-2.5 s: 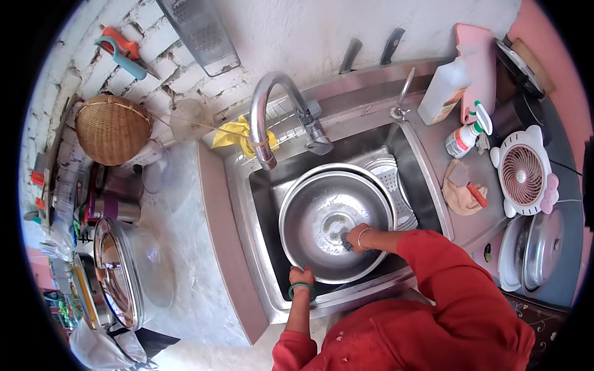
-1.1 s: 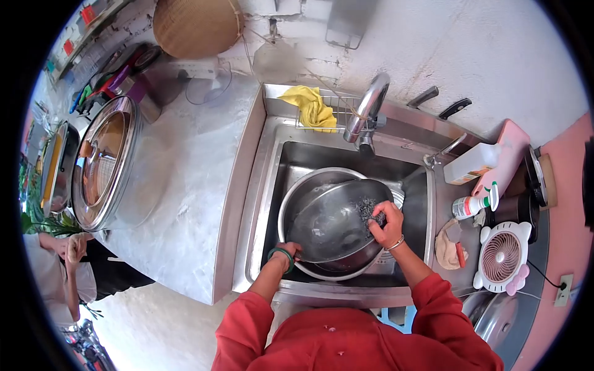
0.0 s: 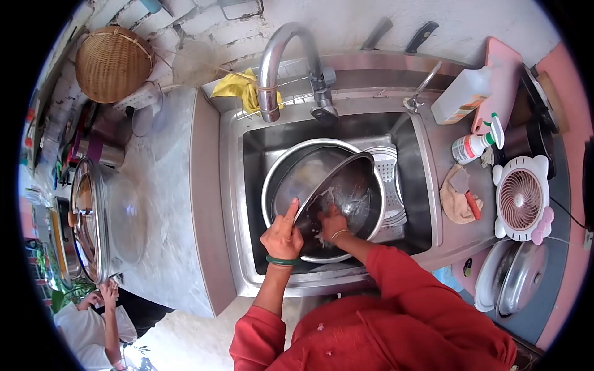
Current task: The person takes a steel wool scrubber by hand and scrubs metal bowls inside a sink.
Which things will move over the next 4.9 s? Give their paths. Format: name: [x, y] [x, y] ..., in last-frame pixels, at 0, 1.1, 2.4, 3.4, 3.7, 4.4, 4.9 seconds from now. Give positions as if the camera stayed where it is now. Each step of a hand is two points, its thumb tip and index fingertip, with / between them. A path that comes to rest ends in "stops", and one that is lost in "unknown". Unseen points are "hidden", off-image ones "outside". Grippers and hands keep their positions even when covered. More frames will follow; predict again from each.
stainless steel bowl: [334, 204] [296, 198] [325, 204] [332, 219] [321, 218] [288, 225] [312, 209]
steel wool scrubber: [322, 217] [289, 165] [310, 243] hidden hidden hidden [338, 188]
left hand: [289, 226]/[294, 201] [271, 237]/[255, 217] [274, 203]/[274, 198] [285, 255]/[278, 252] [272, 257]/[273, 240] [265, 262]/[259, 244] [290, 221]/[298, 217]
right hand: [323, 227]/[319, 216] [290, 175]/[289, 160] [306, 252]/[307, 244] [396, 205]/[382, 202] [383, 208]/[366, 209] [337, 222]/[338, 216] [336, 199]/[330, 179]

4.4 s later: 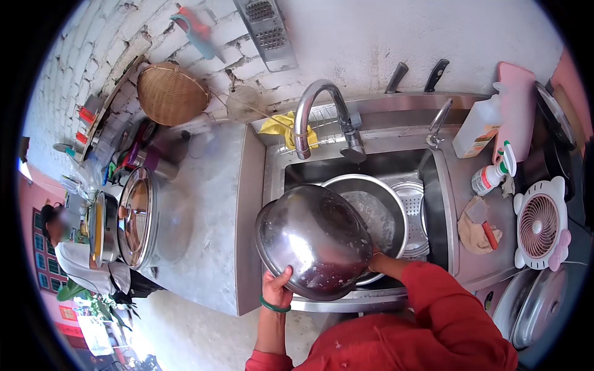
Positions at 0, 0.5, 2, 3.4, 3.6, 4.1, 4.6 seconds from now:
stainless steel bowl: [314, 242] [336, 232] [327, 233] [328, 230] stops
steel wool scrubber: hidden [354, 214] [377, 229] [335, 257] [333, 227] [334, 225] [330, 233]
left hand: [290, 269]/[287, 255] [316, 240]/[324, 238] [292, 251]/[304, 246] [306, 237]/[313, 232] [307, 237]/[316, 232] stops
right hand: [365, 252]/[367, 246] [353, 222]/[348, 206] [377, 232]/[379, 223] [335, 259]/[331, 256] [334, 239]/[331, 236] [331, 239]/[330, 235] [332, 243]/[329, 241]

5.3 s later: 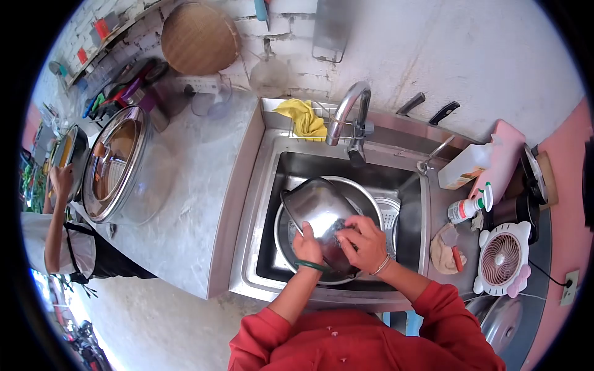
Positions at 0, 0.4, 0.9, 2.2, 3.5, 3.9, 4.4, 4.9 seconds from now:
stainless steel bowl: [322, 221] [319, 229] [317, 230] hidden [332, 223] stops
steel wool scrubber: [345, 232] [346, 219] [344, 224] hidden [342, 237] [342, 245] [344, 228] [339, 250]
left hand: [304, 222]/[311, 219] [316, 237]/[304, 225] [314, 237]/[301, 227] unknown
right hand: [345, 237]/[345, 233] [339, 228]/[345, 210] [338, 232]/[345, 213] unknown

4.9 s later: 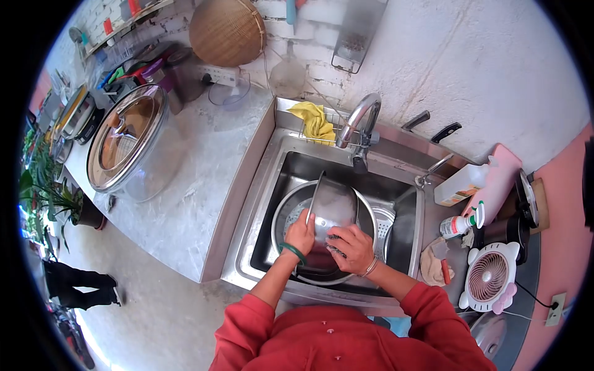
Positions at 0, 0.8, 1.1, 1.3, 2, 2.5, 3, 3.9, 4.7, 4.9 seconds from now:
steel wool scrubber: [336, 246] [331, 193] [319, 257] [323, 256] [335, 262] [355, 230] [333, 227] [376, 210] [365, 232] [354, 230]
left hand: [312, 215]/[311, 211] [310, 215]/[311, 214] [297, 198]/[300, 201] [291, 202]/[294, 205] [283, 218]/[292, 221] [283, 233]/[292, 235] [292, 243]/[301, 236] [293, 249]/[300, 242] [305, 254]/[311, 249] [291, 253]/[294, 248]
right hand: [334, 247]/[333, 240] [327, 199]/[325, 188] [315, 270]/[308, 258] [318, 268]/[311, 260] [336, 273]/[328, 265] [350, 239]/[353, 222] [328, 243]/[327, 226] [371, 213]/[376, 204] [352, 237]/[368, 224] [343, 237]/[354, 223]

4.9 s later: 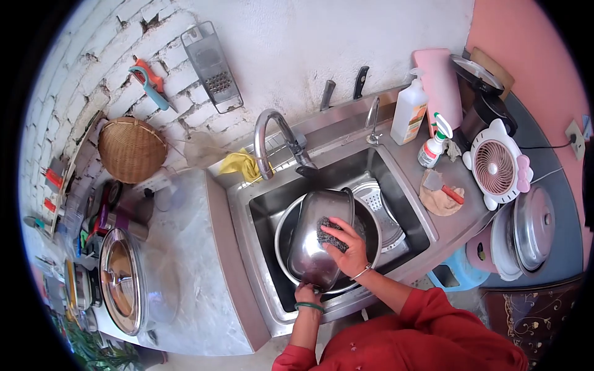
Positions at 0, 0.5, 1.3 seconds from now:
stainless steel bowl: [320, 237] [299, 240] [298, 240]
steel wool scrubber: [331, 234] [333, 263] [312, 249]
left hand: [308, 281]/[307, 274] [330, 263]/[313, 244] [320, 250]/[312, 250]
right hand: [328, 246]/[327, 229] [333, 263]/[333, 239] [312, 231]/[319, 238]

